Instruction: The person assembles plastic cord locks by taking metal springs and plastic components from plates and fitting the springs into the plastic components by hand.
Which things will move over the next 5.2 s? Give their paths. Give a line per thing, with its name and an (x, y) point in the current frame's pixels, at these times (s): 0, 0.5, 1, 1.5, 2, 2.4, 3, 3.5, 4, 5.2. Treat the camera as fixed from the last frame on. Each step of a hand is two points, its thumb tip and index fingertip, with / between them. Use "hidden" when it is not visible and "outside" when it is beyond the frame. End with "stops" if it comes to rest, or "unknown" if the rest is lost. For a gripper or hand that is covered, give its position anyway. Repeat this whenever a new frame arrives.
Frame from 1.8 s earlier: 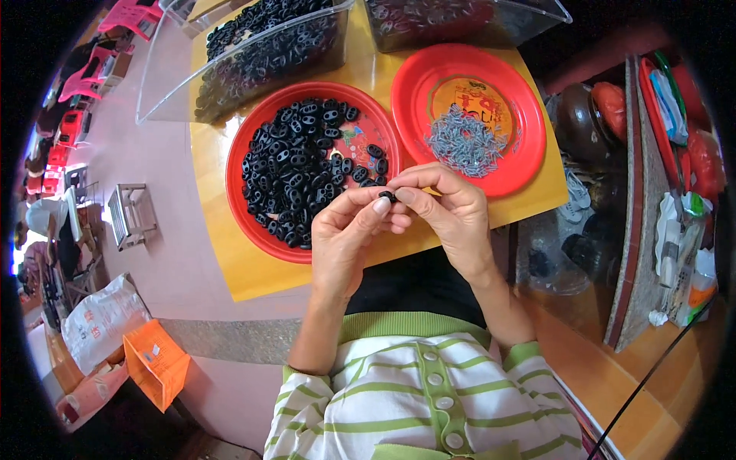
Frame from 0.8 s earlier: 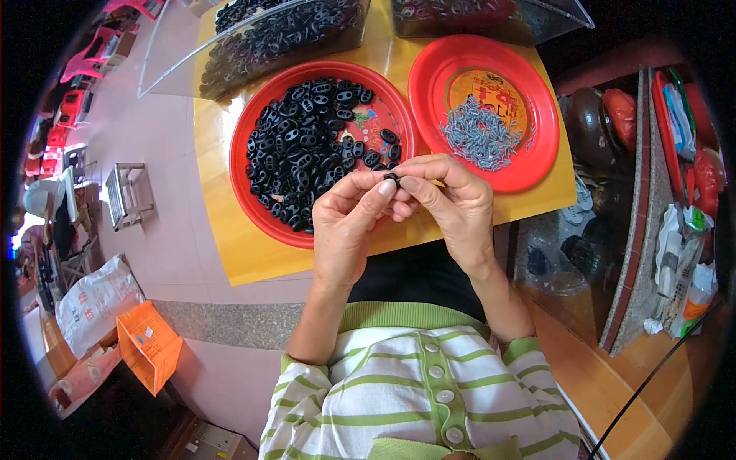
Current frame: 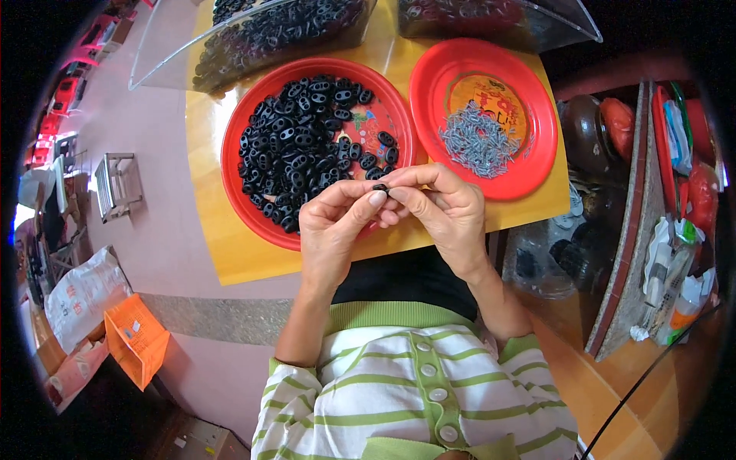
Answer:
black cord lock plunger: (381, 189) (384, 190) (382, 188) (381, 187) (405, 172) (410, 173) (413, 171) (411, 166) (410, 162) hidden
black cord lock housing: (386, 139) (386, 139) (385, 132) (397, 140) (435, 169) (442, 180) (434, 164) (430, 161) (428, 159) (411, 164)
right hand: (401, 189)/(395, 181) (408, 176)/(402, 166) (393, 141)/(394, 127) (404, 148)/(396, 127) (445, 177)/(440, 157) (450, 185)/(449, 170) (448, 169)/(438, 157) (442, 168)/(439, 151) (440, 168)/(435, 153) (417, 183)/(428, 156)

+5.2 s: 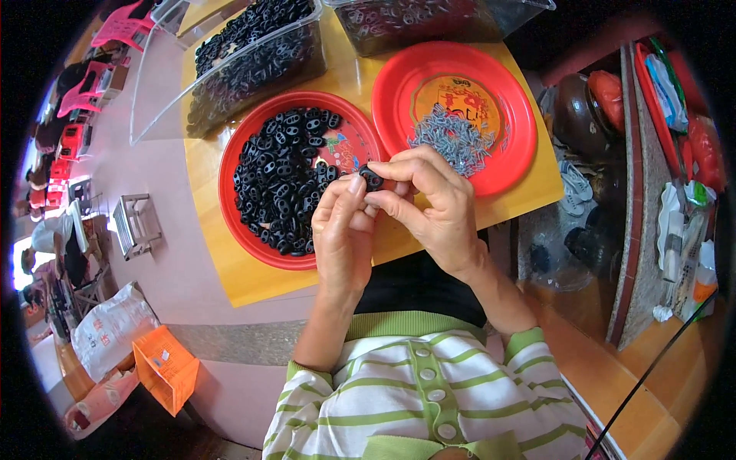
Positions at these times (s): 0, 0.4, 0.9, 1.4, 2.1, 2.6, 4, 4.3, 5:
black cord lock housing: (370, 178) (385, 196) (362, 160) hidden hidden hidden hidden hidden hidden
small metal spring: hidden hidden hidden hidden hidden (443, 113) (385, 183) (386, 184) (377, 192)
left hand: (349, 185)/(358, 181) (380, 204)/(377, 181) (340, 185)/(331, 160) (318, 178)/(318, 161) (357, 188)/(368, 181) (353, 187)/(372, 177) (370, 193)/(379, 184) (370, 194)/(379, 185) (363, 198)/(371, 192)
right hand: (379, 195)/(382, 169) (394, 212)/(394, 192) (377, 161)/(373, 141) (437, 2)/outside (447, 109)/(448, 103) (460, 116)/(460, 112) (402, 184)/(397, 177) (399, 185)/(394, 179) (392, 191)/(387, 181)

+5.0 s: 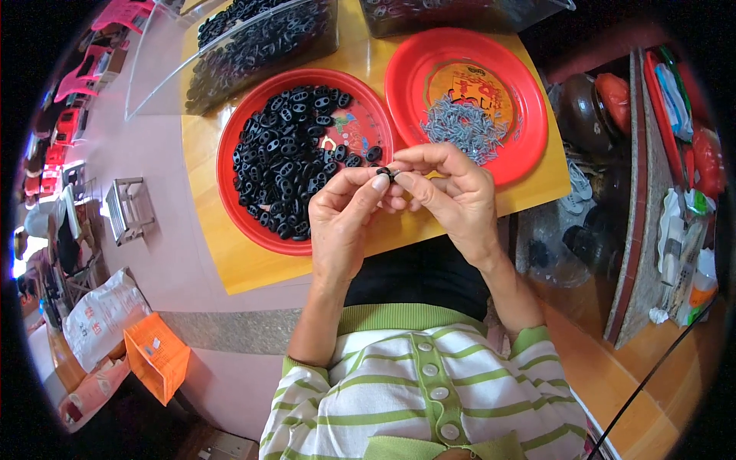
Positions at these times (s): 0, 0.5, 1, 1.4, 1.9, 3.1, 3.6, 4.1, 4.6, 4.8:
black cord lock plunger: (384, 174) (373, 181) (380, 201) (383, 201) (353, 170) (365, 169) (371, 169) stops
small metal spring: (393, 174) (393, 189) (393, 204) (396, 202) hidden (376, 173) hidden hidden hidden hidden
black cord lock housing: hidden hidden (340, 152) (343, 154) (368, 153) (393, 156) (389, 156) (382, 158) stops
left hand: (377, 180)/(385, 174) (368, 187)/(376, 179) (374, 205)/(380, 201) (379, 208)/(383, 204) (348, 177)/(355, 174) (357, 175)/(364, 166) (367, 174)/(372, 169) (364, 176)/(368, 169) stops
right hand: (409, 174)/(404, 163) (391, 180)/(387, 174) (352, 147)/(348, 134) (355, 154)/(353, 144) (385, 152)/(372, 138) (404, 164)/(397, 145) (402, 162)/(395, 145) (396, 165)/(389, 148) (392, 164)/(386, 150) (390, 170)/(384, 155)

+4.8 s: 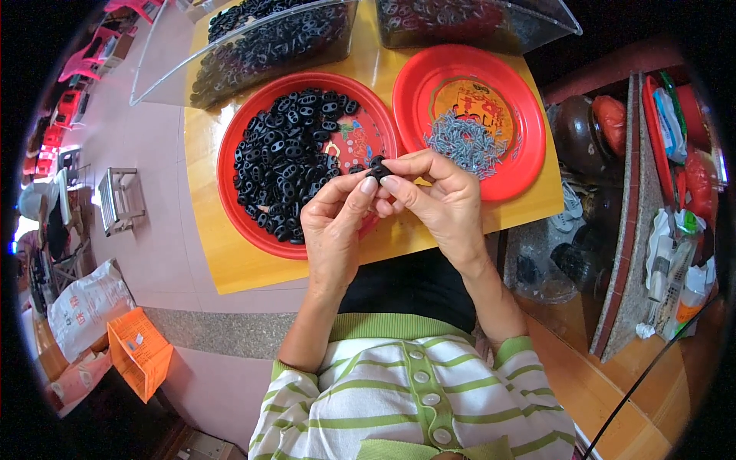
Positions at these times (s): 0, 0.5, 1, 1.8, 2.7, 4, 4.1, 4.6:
black cord lock housing: (382, 171) (377, 171) (392, 174) (389, 203) hidden hidden hidden hidden
black cord lock plunger: hidden hidden hidden hidden hidden hidden (364, 172) (384, 188)
left hand: (365, 184)/(372, 174) (359, 176)/(369, 174) (375, 181)/(370, 142) (381, 218)/(375, 195) (305, 164)/(299, 135) (336, 167)/(333, 158) (354, 176)/(349, 170) (372, 190)/(375, 182)
right hand: (394, 181)/(389, 166) (386, 192)/(389, 162) (401, 196)/(407, 164) (394, 225)/(392, 191) (494, 19)/(498, 5) (497, 103)/(498, 98) (487, 93)/(489, 89) (479, 75)/(484, 73)

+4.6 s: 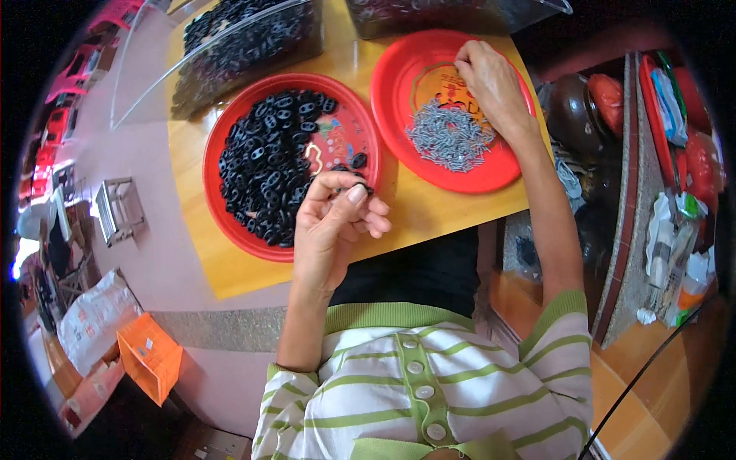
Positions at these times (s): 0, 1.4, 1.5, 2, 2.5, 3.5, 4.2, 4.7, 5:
black cord lock plunger: (363, 189) (371, 197) (368, 195) (363, 183) (365, 178) (348, 178) (340, 171) (340, 170) (362, 174)
small metal spring: hidden (381, 197) (378, 198) (372, 183) (373, 176) (359, 177) (366, 175) (370, 173) (373, 172)
black cord lock housing: hidden hidden hidden hidden (329, 107) (310, 113) (369, 141) (390, 159) (395, 154)
left hand: (352, 192)/(355, 183) (360, 205)/(365, 194) (360, 204)/(364, 193) (354, 190)/(361, 183) (360, 185)/(365, 177) (340, 183)/(347, 175) (333, 178)/(339, 168) (334, 177)/(337, 170) (353, 179)/(357, 172)
right hand: (460, 60)/(466, 57) (393, 198)/(386, 191) (392, 198)/(385, 192) (387, 187)/(382, 177) (381, 178)/(380, 173) (320, 114)/(317, 102) (378, 142)/(368, 133) (399, 158)/(396, 143) (410, 153)/(401, 140)

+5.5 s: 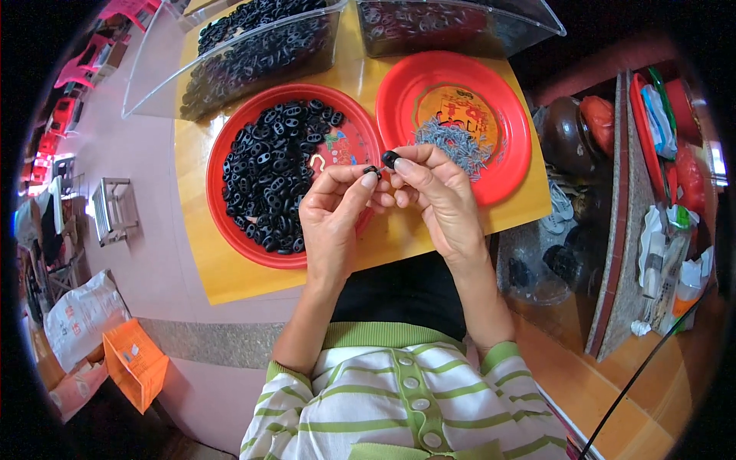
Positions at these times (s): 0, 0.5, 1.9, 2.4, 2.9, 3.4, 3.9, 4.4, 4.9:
black cord lock housing: (391, 160) (379, 158) (366, 171) (360, 180) (367, 199) (368, 222) hidden hidden hidden
black cord lock plunger: hidden hidden hidden hidden hidden hidden hidden (327, 139) (362, 183)
left hand: (368, 176)/(371, 172) (358, 174)/(361, 170) (358, 184)/(360, 174) (338, 186)/(349, 182) (356, 212)/(349, 190) (364, 232)/(354, 214) (318, 141)/(324, 124) (322, 143)/(320, 135) (360, 192)/(357, 174)
right hand: (408, 162)/(399, 155) (397, 162)/(391, 156) (381, 175)/(375, 166) (369, 196)/(374, 165) (372, 218)/(375, 192) (370, 239)/(374, 217) outside (488, 128)/(489, 123) (488, 138)/(490, 134)

